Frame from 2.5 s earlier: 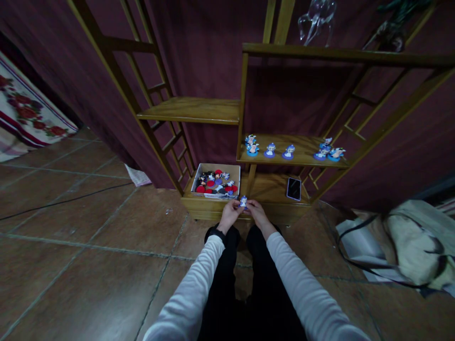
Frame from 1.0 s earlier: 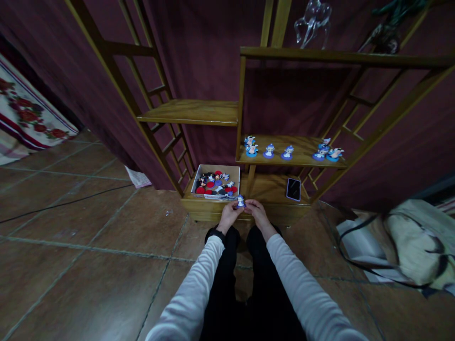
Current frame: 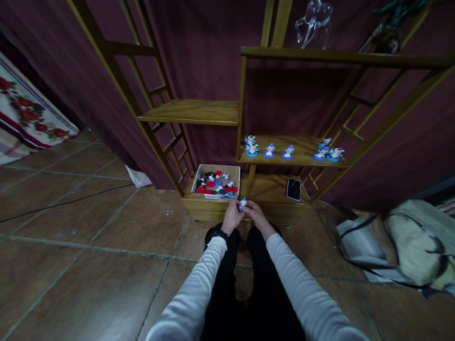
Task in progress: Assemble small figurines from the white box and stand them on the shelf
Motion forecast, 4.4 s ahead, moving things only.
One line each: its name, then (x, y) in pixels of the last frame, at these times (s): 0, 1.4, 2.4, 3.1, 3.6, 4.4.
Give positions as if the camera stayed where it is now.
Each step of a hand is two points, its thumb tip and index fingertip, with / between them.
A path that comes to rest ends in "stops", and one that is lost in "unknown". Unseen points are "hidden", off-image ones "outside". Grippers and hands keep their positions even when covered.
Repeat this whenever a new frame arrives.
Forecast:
left hand: (245, 212)/(241, 206) (241, 215)/(246, 200) (243, 209)/(242, 201) (242, 205)/(243, 202) stops

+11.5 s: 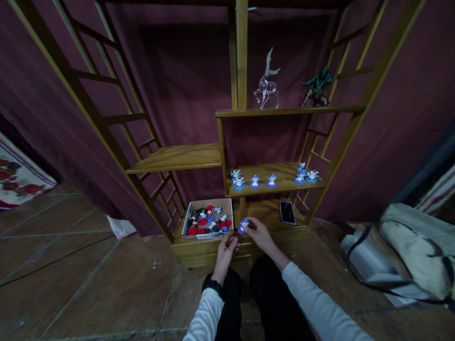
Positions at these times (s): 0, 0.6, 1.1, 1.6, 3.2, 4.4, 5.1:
purple and white duck figurine on a purple base: (243, 226) (251, 167) (248, 173) stops
left hand: (238, 239)/(235, 233) (239, 241)/(238, 236) (240, 242)/(240, 238) (239, 242)/(239, 239) (195, 222)/(193, 218) (211, 221)/(212, 215) (209, 221)/(210, 214)
right hand: (244, 228)/(244, 221) (250, 170)/(251, 164) (248, 178)/(248, 172) (248, 177)/(247, 172) (222, 220)/(219, 219) (225, 225)/(224, 222) (223, 220)/(224, 217)

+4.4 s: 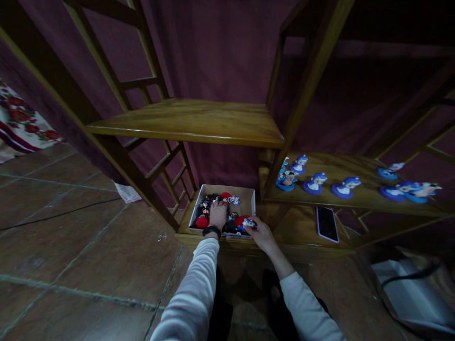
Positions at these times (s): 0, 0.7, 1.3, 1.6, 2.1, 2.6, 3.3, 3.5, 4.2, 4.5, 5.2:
purple and white duck figurine body: (250, 224) (250, 220) (251, 217) (250, 219) (262, 245) (266, 264) stops
round purple figurine base: hidden (227, 208) (222, 206) (223, 217) (234, 241) (249, 265) (252, 261) (253, 264) (258, 263) stops
left hand: (227, 212)/(228, 205) (224, 213)/(226, 203) (225, 206)/(222, 205) (224, 215)/(221, 214) (232, 241)/(232, 238) (244, 262)/(246, 259) (246, 262)/(249, 258) (249, 263)/(252, 261) (254, 263)/(254, 259) (256, 263)/(257, 262) (256, 262)/(256, 263)
right hand: (246, 227)/(245, 221) (246, 222)/(247, 216) (248, 219)/(249, 214) (249, 222)/(251, 217) (265, 249)/(263, 240) (269, 268)/(268, 255) (268, 264)/(268, 255) (267, 266)/(266, 253) (270, 269)/(269, 251) (269, 268)/(268, 252) (266, 268)/(266, 254)

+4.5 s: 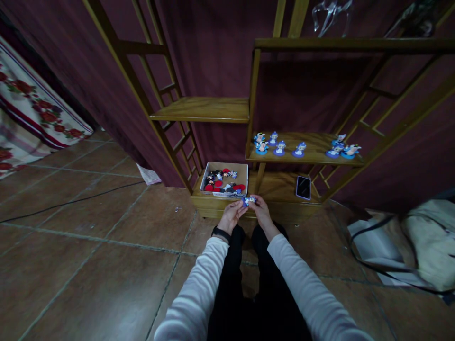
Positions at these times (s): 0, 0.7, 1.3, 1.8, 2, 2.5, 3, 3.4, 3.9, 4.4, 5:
right hand: (250, 203)/(251, 196) (249, 204)/(250, 197) (249, 204)/(248, 197) (250, 206)/(247, 198) (250, 206)/(247, 199) (248, 206)/(249, 195) (247, 206)/(245, 203) (247, 206)/(246, 206) (247, 207)/(246, 203) (249, 204)/(249, 204) (249, 204)/(250, 202)

